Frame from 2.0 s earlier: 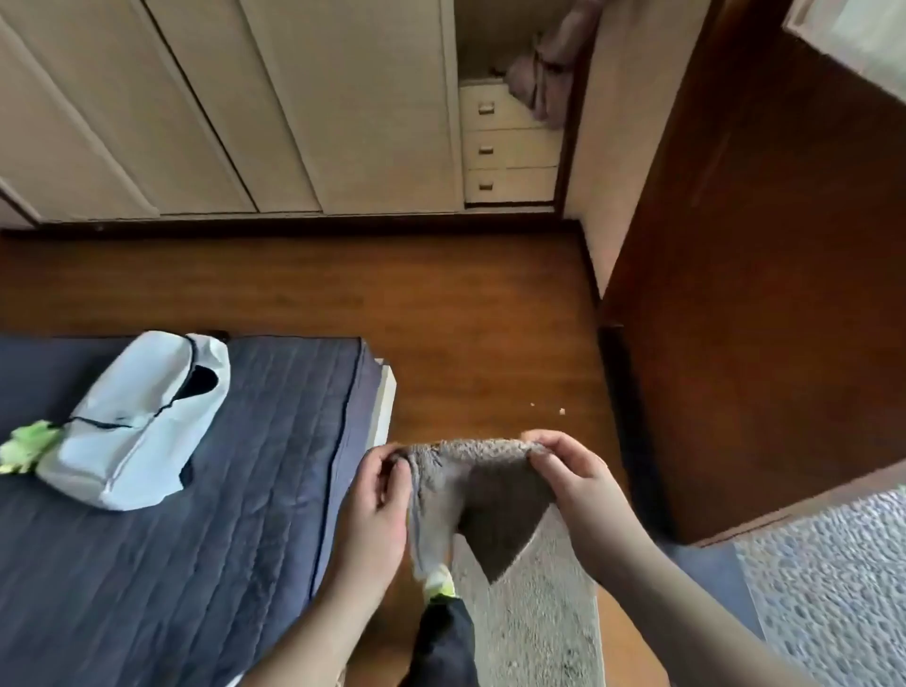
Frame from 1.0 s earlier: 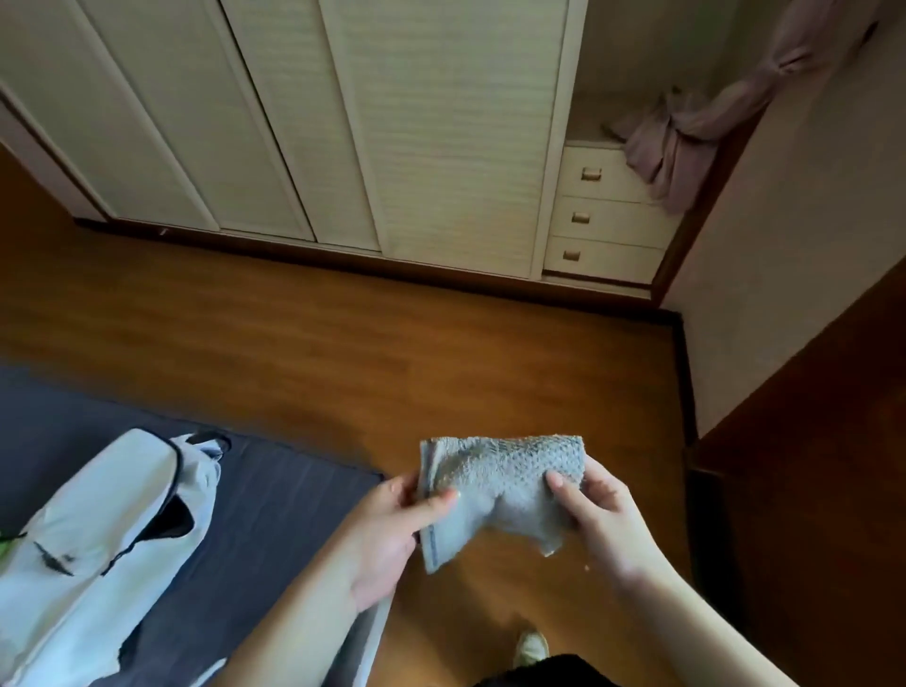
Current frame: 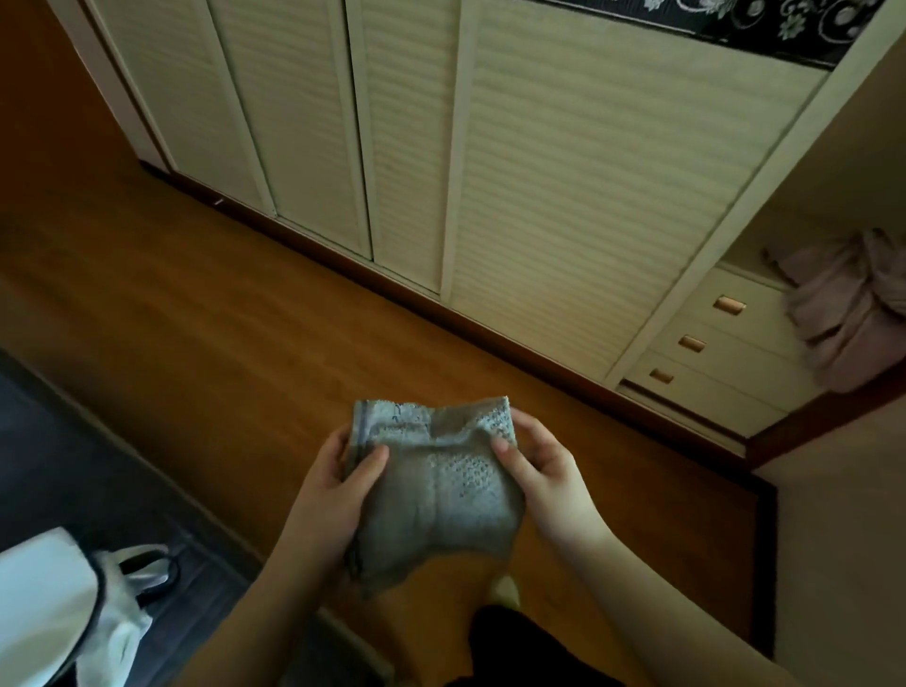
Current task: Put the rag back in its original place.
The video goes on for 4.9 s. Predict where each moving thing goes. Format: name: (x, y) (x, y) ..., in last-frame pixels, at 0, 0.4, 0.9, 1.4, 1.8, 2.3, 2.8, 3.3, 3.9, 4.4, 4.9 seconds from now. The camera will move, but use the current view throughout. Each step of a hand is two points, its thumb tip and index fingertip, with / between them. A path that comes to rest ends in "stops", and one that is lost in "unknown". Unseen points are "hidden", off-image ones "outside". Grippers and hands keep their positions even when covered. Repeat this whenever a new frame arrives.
gray folded rag: (435, 486) (435, 318) (255, 278) (150, 198) (111, 138) outside outside outside outside outside outside
left hand: (387, 451)/(380, 423) (406, 295)/(383, 289) (213, 273)/(185, 274) (108, 186)/(84, 193) (70, 121)/(47, 130) outside outside outside outside outside outside
right hand: (490, 437)/(487, 410) (464, 299)/(466, 273) (277, 246)/(272, 236) (173, 171)/(173, 168) (131, 117)/(129, 118) outside outside outside outside outside outside

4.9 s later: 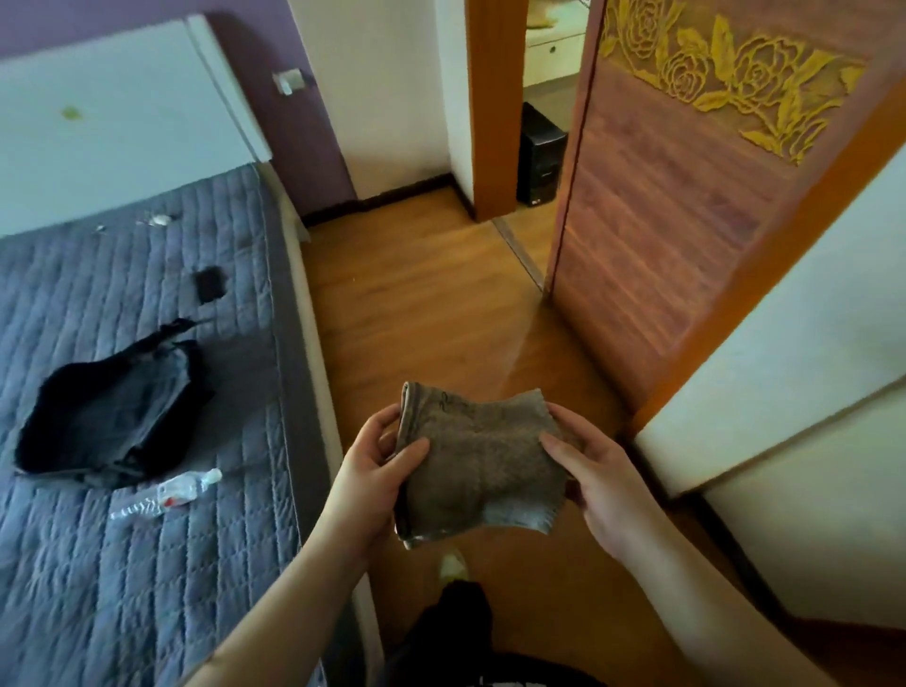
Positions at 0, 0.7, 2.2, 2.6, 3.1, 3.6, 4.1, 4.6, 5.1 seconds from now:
gray folded rag: (478, 462) (408, 237) (369, 83) (380, 55) (354, 51) (373, 59) (402, 114) (425, 177) (434, 204)
left hand: (428, 445)/(416, 405) (374, 234)/(355, 206) (350, 68)/(341, 72) (364, 48)/(353, 38) (338, 47)/(330, 44) (360, 60)/(356, 65) (392, 122)/(384, 115) (416, 180)/(412, 174) (427, 208)/(424, 203)
right hand: (545, 436)/(538, 404) (442, 213)/(446, 199) (388, 72)/(389, 70) (397, 50)/(394, 45) (370, 47)/(366, 40) (382, 45)/(389, 53) (412, 109)/(412, 100) (435, 173)/(433, 165) (443, 208)/(445, 200)

